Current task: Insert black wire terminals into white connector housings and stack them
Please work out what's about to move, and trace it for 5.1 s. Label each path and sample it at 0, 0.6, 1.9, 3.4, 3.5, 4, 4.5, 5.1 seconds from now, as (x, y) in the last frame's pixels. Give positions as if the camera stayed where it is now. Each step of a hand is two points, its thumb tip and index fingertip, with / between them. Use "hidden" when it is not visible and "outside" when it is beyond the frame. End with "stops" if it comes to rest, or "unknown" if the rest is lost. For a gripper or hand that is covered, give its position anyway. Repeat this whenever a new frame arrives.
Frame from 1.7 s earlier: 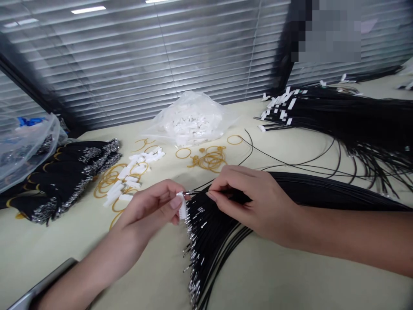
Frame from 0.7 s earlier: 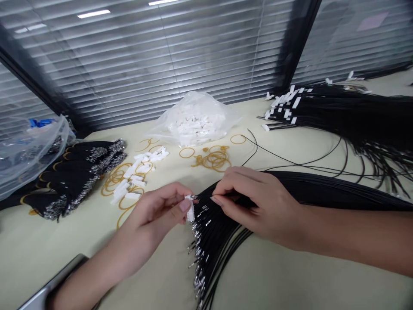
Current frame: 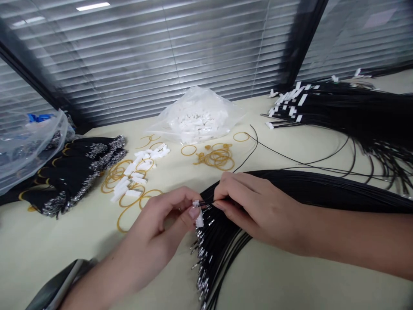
white connector housing with black wires: (198, 214) (200, 220) (193, 200) (196, 208) (196, 208) (199, 215) (192, 197) (188, 192)
left hand: (203, 206)/(206, 220) (205, 211)/(206, 222) (197, 195)/(200, 197) (199, 201)/(205, 205) (200, 201)/(205, 206) (205, 209)/(208, 221) (195, 191)/(198, 195) (189, 190)/(190, 187)
right hand: (219, 200)/(221, 211) (220, 203)/(220, 212) (226, 194)/(220, 202) (224, 198)/(219, 207) (224, 198)/(221, 209) (222, 203)/(219, 213) (225, 206)/(220, 211) (219, 201)/(214, 209)

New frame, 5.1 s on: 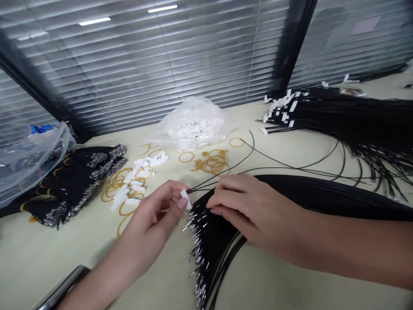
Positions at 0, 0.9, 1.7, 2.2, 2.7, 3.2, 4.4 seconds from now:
white connector housing with black wires: (186, 199) (185, 198) (186, 199) (189, 201) (191, 204) (192, 204) (195, 208)
left hand: (187, 198)/(188, 194) (187, 197)/(185, 194) (187, 197)/(187, 194) (191, 199)/(190, 196) (193, 204)/(191, 199) (195, 204)/(194, 198) (198, 208)/(200, 206)
right hand: (216, 207)/(212, 215) (217, 197)/(220, 206) (217, 199)/(220, 208) (218, 203)/(220, 212) (217, 203)/(218, 212) (220, 207)/(220, 215) (216, 210)/(216, 218)

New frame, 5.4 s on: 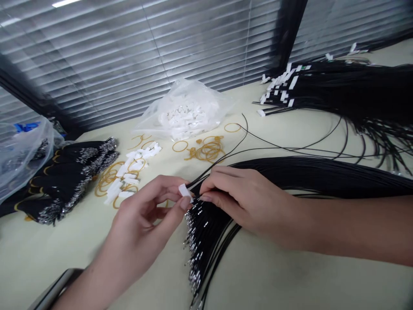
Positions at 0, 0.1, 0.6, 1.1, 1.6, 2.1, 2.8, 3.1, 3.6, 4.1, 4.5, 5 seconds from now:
white connector housing with black wires: (186, 194) (187, 196) (190, 215) (185, 210) (191, 217) (192, 220) (190, 224) (189, 222) (186, 216) (187, 217) (191, 219) (188, 203)
left hand: (186, 198)/(192, 192) (188, 201)/(192, 193) (194, 214)/(194, 215) (190, 211)/(194, 204) (193, 216)/(201, 227) (197, 222)/(200, 231) (199, 222)/(198, 232) (197, 222)/(197, 228) (195, 219)/(194, 223) (194, 217)/(195, 224) (198, 220)/(196, 222) (181, 205)/(195, 183)
right hand: (204, 192)/(205, 198) (205, 193)/(206, 201) (204, 211)/(205, 219) (202, 210)/(206, 217) (211, 213)/(215, 221) (207, 213)/(217, 220) (209, 216)/(217, 222) (208, 218)/(215, 223) (201, 213)/(209, 220) (203, 219)/(206, 222) (200, 225)/(202, 231) (193, 197)/(204, 206)

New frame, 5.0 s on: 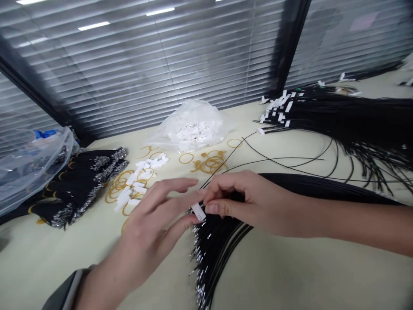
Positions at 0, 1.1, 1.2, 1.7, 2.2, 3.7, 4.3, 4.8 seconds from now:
white connector housing with black wires: (198, 212) (174, 59) (176, 37) hidden (191, 158) (185, 198) (185, 201) (186, 202)
left hand: (191, 214)/(205, 194) (185, 195)/(179, 163) (213, 238)/(203, 180) (215, 241)/(222, 198) (188, 200)/(183, 195) (193, 199)/(192, 196) (190, 200)/(187, 193) (192, 204)/(191, 197)
right hand: (205, 206)/(212, 215) (231, 152)/(252, 161) (229, 142)/(245, 159) outside/(327, 22) (241, 149)/(255, 156) (214, 205)/(211, 217) (215, 194)/(218, 203) (217, 198)/(219, 207)

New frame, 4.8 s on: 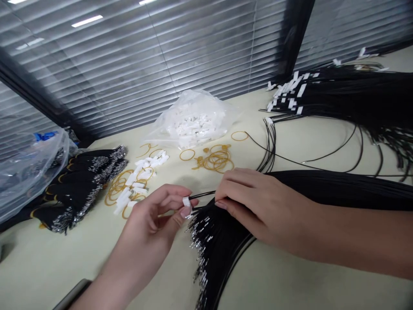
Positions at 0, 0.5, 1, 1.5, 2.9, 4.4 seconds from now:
white connector housing with black wires: (187, 205) (187, 205) (187, 206) (188, 208) (200, 220) (198, 213)
left hand: (194, 207)/(192, 199) (195, 206)/(192, 199) (195, 207)/(193, 199) (197, 209)/(195, 200) (206, 223)/(219, 209) (207, 215)/(211, 206)
right hand: (222, 200)/(224, 210) (227, 199)/(227, 206) (224, 197)/(225, 205) (225, 200)/(226, 207) (215, 210)/(218, 218) (220, 199)/(224, 209)

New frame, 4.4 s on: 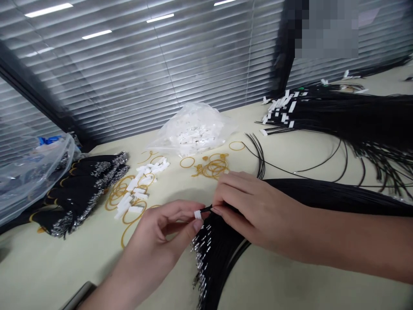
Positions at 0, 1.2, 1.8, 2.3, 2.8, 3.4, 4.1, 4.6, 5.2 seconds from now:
white connector housing with black wires: (198, 217) (192, 213) (194, 217) (198, 220) (192, 213) stops
left hand: (206, 219)/(210, 211) (200, 212)/(198, 207) (203, 212)/(203, 209) (208, 219)/(208, 214) (199, 210)/(200, 204) (200, 210)/(201, 203) (197, 211)/(198, 202) (198, 211)/(197, 198) (200, 213)/(198, 201)
right hand: (218, 204)/(222, 214) (222, 218)/(218, 225) (221, 204)/(220, 214) (226, 209)/(221, 219) (222, 219)/(221, 227) (225, 216)/(216, 223) (227, 221)/(221, 230) (220, 210)/(226, 219) (223, 211)/(225, 222)

